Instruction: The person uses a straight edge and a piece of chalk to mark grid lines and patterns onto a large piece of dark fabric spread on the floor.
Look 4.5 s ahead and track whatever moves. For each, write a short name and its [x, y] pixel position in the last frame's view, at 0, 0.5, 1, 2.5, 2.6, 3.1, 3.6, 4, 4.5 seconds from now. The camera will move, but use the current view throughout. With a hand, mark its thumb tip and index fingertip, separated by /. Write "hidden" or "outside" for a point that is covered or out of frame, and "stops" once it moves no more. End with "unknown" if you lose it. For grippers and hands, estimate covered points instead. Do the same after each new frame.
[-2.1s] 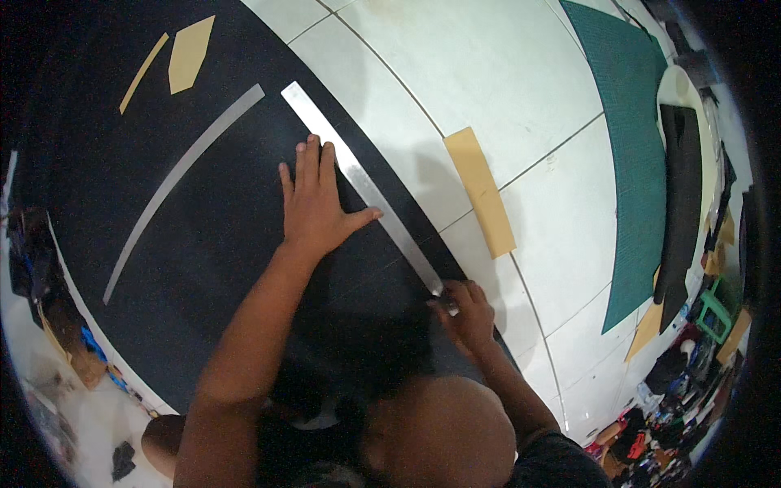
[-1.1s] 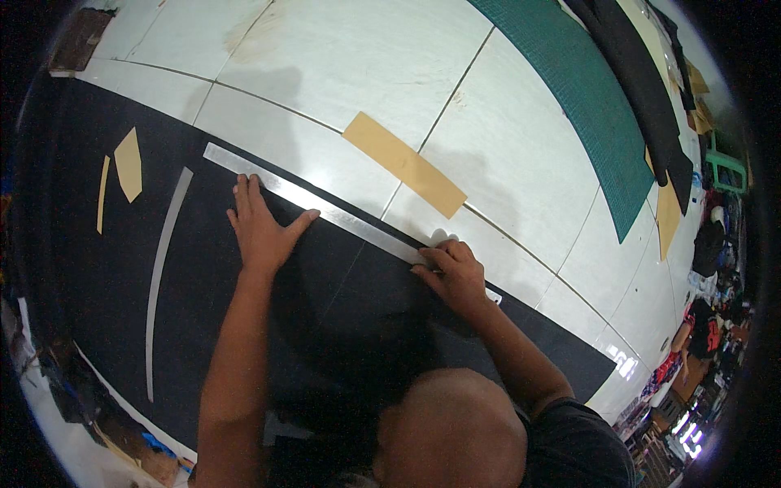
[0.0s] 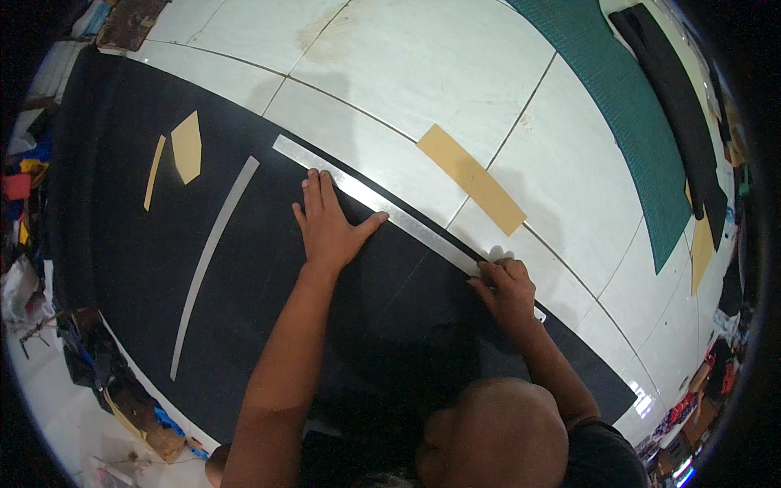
straight steel ruler: [408, 223] [412, 226] [409, 223] [410, 222] [411, 223] [411, 224] [417, 226] [387, 238] [388, 239]
rectangular tan cardboard template: [472, 178] [472, 178] [472, 178] [472, 178] [472, 178] [472, 178] [472, 178] [472, 178] [457, 171]
thin marking pen: hidden hidden [468, 182] [450, 231] [451, 233] [433, 224] [472, 190] hidden hidden
left hand: [384, 218]/[321, 174] [388, 223]/[320, 174] [390, 222]/[321, 172] [388, 220]/[323, 168] [387, 220]/[323, 169] [387, 221]/[322, 169] [404, 215]/[327, 166] [367, 227]/[294, 179] [366, 232]/[299, 186]
right hand: [475, 286]/[484, 266] [476, 285]/[483, 265] [482, 173]/[469, 176] [447, 236]/[440, 229] [449, 238]/[443, 231] [433, 230]/[434, 225] [470, 211]/[460, 205] [499, 206]/[498, 190] [454, 168]/[476, 157]

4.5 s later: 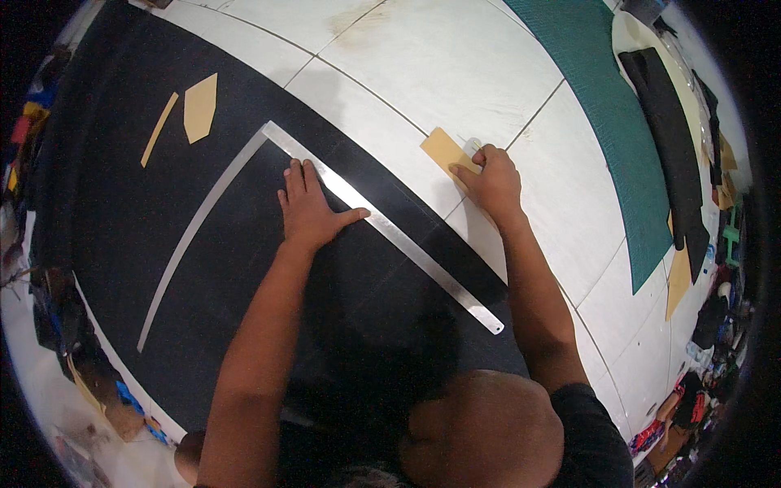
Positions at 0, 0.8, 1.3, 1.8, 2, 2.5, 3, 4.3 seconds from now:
rectangular tan cardboard template: [461, 168] [377, 198] [376, 196] [383, 203] [377, 208] [358, 244] [405, 210] [371, 195]
thin marking pen: hidden [380, 167] [381, 166] [412, 166] [421, 188] hidden hidden [386, 176]
right hand: [457, 168]/[478, 161] [374, 177]/[374, 163] [375, 175]/[375, 162] [383, 175]/[384, 171] [386, 200]/[386, 194] [381, 251]/[381, 241] [411, 199]/[413, 181] [380, 181]/[376, 163]

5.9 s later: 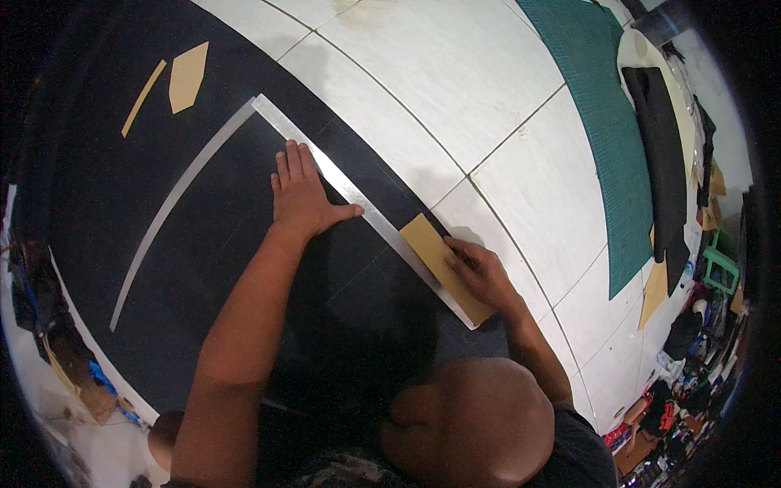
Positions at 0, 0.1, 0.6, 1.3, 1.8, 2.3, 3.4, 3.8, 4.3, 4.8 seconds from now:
straight steel ruler: [367, 210] [368, 210] [370, 212] [365, 207] [360, 204] [361, 205] [368, 210] [363, 228] [359, 229] hidden
rectangular tan cardboard template: [445, 270] [446, 269] [445, 266] [445, 203] [445, 203] [445, 203] [445, 203] [445, 203] [456, 247] [426, 282]
thin marking pen: [461, 255] [462, 254] [460, 253] [372, 153] [330, 144] hidden [450, 282] [447, 271] [442, 256] [437, 241]
right hand: [453, 259]/[448, 240] [453, 258]/[448, 240] [451, 257]/[446, 238] [368, 152]/[363, 150] [325, 142]/[321, 138] [402, 225]/[399, 219] [442, 275]/[437, 267] [461, 245]/[462, 232] [455, 214]/[474, 202] [425, 245]/[427, 232]

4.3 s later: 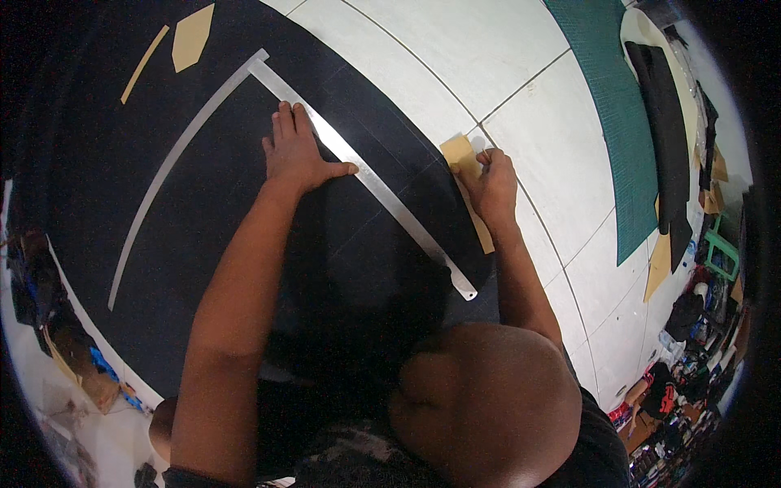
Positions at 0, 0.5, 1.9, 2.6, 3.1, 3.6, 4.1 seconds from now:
rectangular tan cardboard template: [467, 189] [437, 225] [428, 212] [355, 139] stops
thin marking pen: [450, 207] [444, 192] [440, 186] [354, 105] stops
right hand: [462, 164]/[481, 154] [432, 194]/[434, 182] [425, 185]/[425, 174] [349, 106]/[350, 102] stops

